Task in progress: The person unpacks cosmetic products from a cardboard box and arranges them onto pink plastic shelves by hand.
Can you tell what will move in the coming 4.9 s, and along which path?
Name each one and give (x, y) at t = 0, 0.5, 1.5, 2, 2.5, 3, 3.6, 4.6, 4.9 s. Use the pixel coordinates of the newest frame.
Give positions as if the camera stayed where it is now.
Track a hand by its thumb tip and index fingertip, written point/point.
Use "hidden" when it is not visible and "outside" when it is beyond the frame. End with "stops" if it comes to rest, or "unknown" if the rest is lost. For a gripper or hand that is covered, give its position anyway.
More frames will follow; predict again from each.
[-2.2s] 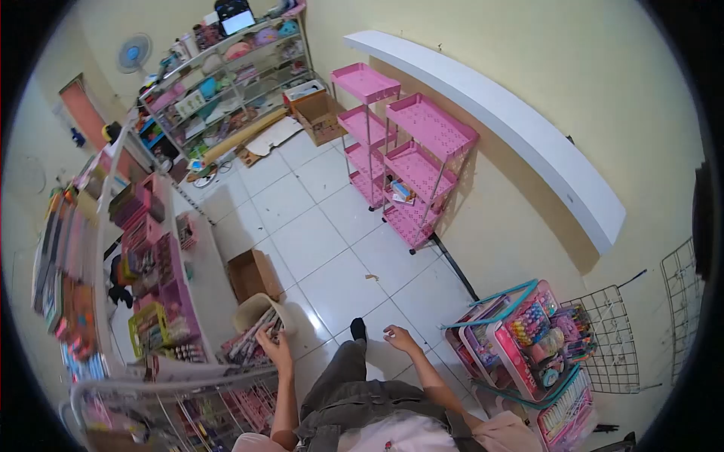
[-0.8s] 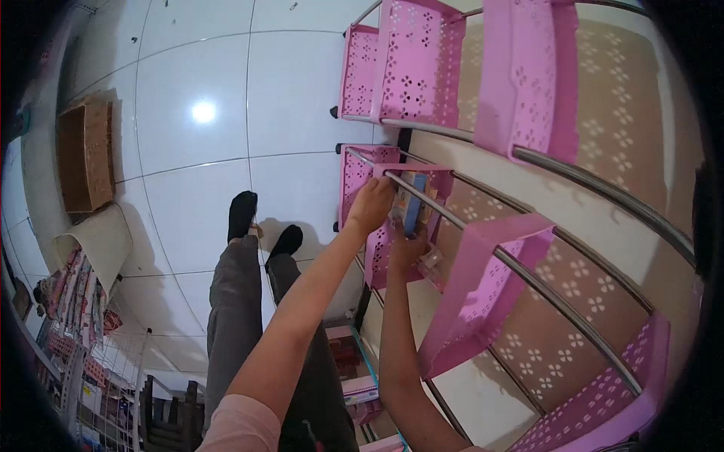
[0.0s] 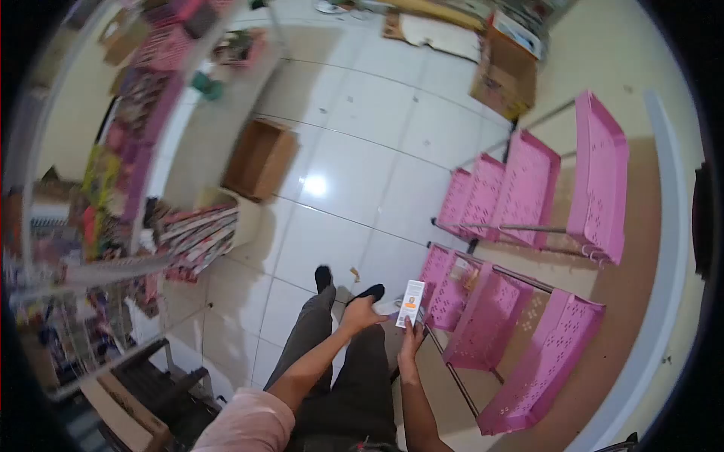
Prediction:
white and blue carton with orange print: (411, 304) (192, 332) (114, 406) (107, 412) (112, 409) stops
slim lilac carton: (387, 307) (146, 394) (122, 449) (106, 435) (99, 427) hidden hidden hidden hidden
left hand: (385, 318)/(370, 307) (168, 397)/(174, 404) (136, 449)/(139, 447) (111, 433)/(115, 431) (103, 426)/(106, 423) unknown
right hand: (409, 319)/(410, 319) (197, 350)/(206, 348) (110, 409)/(112, 406) (104, 415)/(104, 409) (103, 422)/(96, 420) (166, 411)/(159, 406) (267, 443)/(272, 443) (388, 357)/(403, 349) (435, 308)/(449, 306)

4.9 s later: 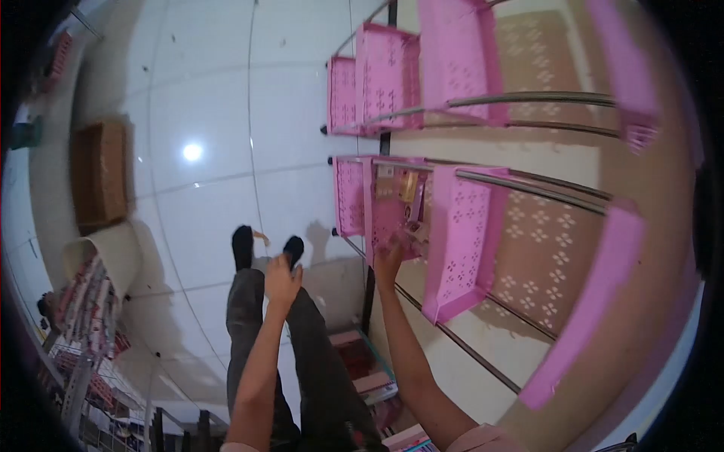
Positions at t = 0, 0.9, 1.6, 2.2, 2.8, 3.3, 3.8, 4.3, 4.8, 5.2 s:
small gold carton: (409, 186) (405, 181) (179, 351) outside outside outside hidden hidden hidden hidden
small pink patterned box: (386, 179) hidden (187, 414) outside outside outside hidden outside hidden hidden
left hand: (300, 264)/(291, 257) (395, 189)/(394, 176) (161, 422)/(171, 395) outside outside outside unknown
right hand: (379, 248)/(395, 237) (411, 178)/(409, 180) (192, 339)/(179, 296) outside outside outside unknown

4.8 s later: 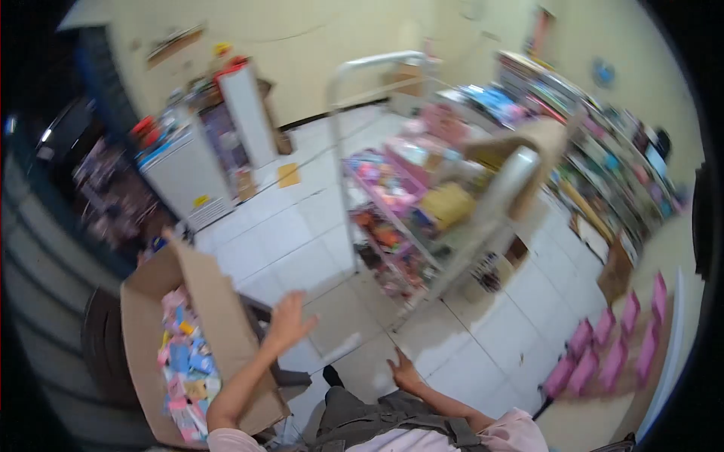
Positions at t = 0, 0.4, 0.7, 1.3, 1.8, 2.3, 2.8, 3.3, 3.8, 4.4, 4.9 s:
long white and purple carton: hidden hidden hidden hidden hidden (591, 371) (593, 361) (582, 298) (532, 400) outside (195, 421)
small cream carton: hidden hidden hidden hidden hidden hidden hidden (590, 312) (530, 349) (341, 404) (197, 392)
left hand: (314, 316)/(299, 292) (495, 381)/(499, 351) (535, 385)/(541, 358) (572, 341)/(565, 333) (586, 354)/(585, 350) (590, 376)/(589, 367) (591, 363)/(589, 359) (585, 302)/(578, 296) (539, 401)/(521, 412) outside (204, 430)/(192, 429)
right hand: (392, 366)/(391, 353) (521, 401)/(534, 393) (542, 413)/(554, 414) (585, 369)/(593, 368) (583, 372)/(586, 375) (595, 352)/(591, 358) (579, 377)/(577, 384) (589, 311)/(589, 314) (533, 349)/(525, 348) (345, 402)/(339, 394) (200, 397)/(193, 380)

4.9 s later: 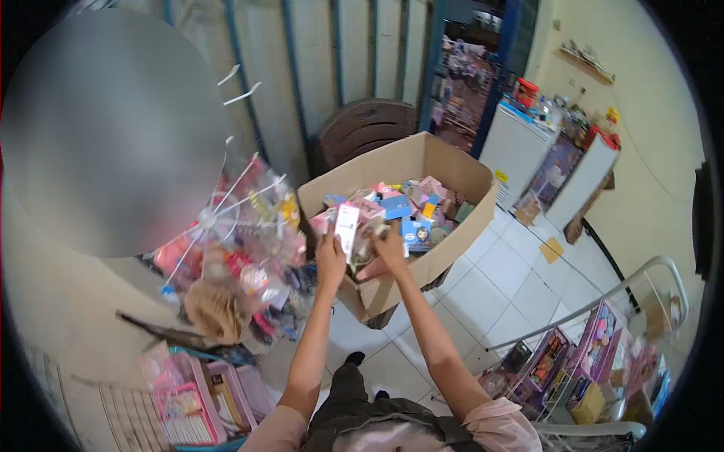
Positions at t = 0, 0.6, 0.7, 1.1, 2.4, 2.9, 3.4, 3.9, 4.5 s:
left hand: (337, 242)/(331, 228) (376, 205)/(368, 191) (459, 244)/(460, 232) outside unknown
right hand: (371, 234)/(385, 225) (411, 286)/(422, 272) (442, 384)/(456, 377) outside unknown

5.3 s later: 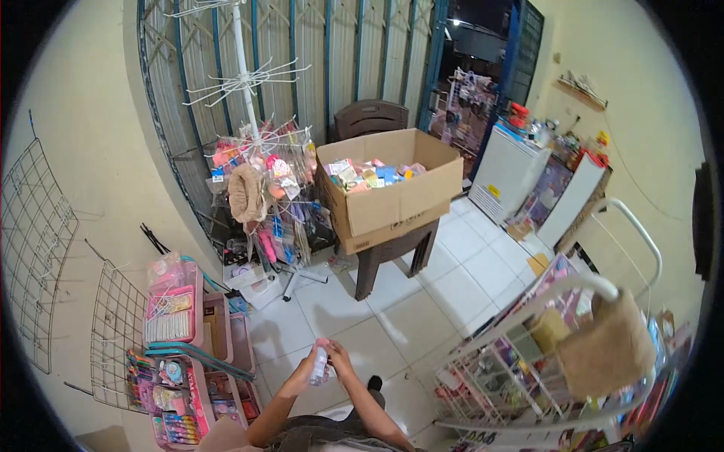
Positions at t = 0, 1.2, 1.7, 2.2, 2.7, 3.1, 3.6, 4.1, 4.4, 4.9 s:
clear bottle with pink cap: (320, 363) (387, 165) (381, 157) hidden hidden hidden hidden hidden hidden hidden
green and white carton: hidden (366, 171) (358, 173) (352, 175) (348, 177) (356, 183) (356, 183) (356, 183) hidden hidden
blue box with a woman's portrait: hidden hidden (396, 181) (396, 181) (396, 181) (396, 181) (397, 183) (402, 165) (366, 148) (296, 333)
blue square box: (386, 174) (386, 174) (386, 174) (386, 174) (386, 174) (386, 174) (386, 174) (388, 156) (401, 132) (297, 250)
left hand: (313, 345)/(330, 360) (352, 173)/(347, 166) (351, 178)/(343, 171) (348, 201)/(337, 193) (336, 203)/(328, 196) (395, 168)/(392, 157) (399, 184)/(392, 175) (400, 170)/(398, 164) (357, 151)/(355, 151) (285, 353)/(283, 336)
right hand: (326, 343)/(326, 338) (385, 164)/(394, 150) (372, 167)/(364, 156) (356, 166)/(353, 165) (348, 161)/(344, 155) (407, 156)/(404, 147) (392, 172)/(387, 157) (392, 154)/(388, 139) (406, 118)/(395, 119) (285, 223)/(274, 245)

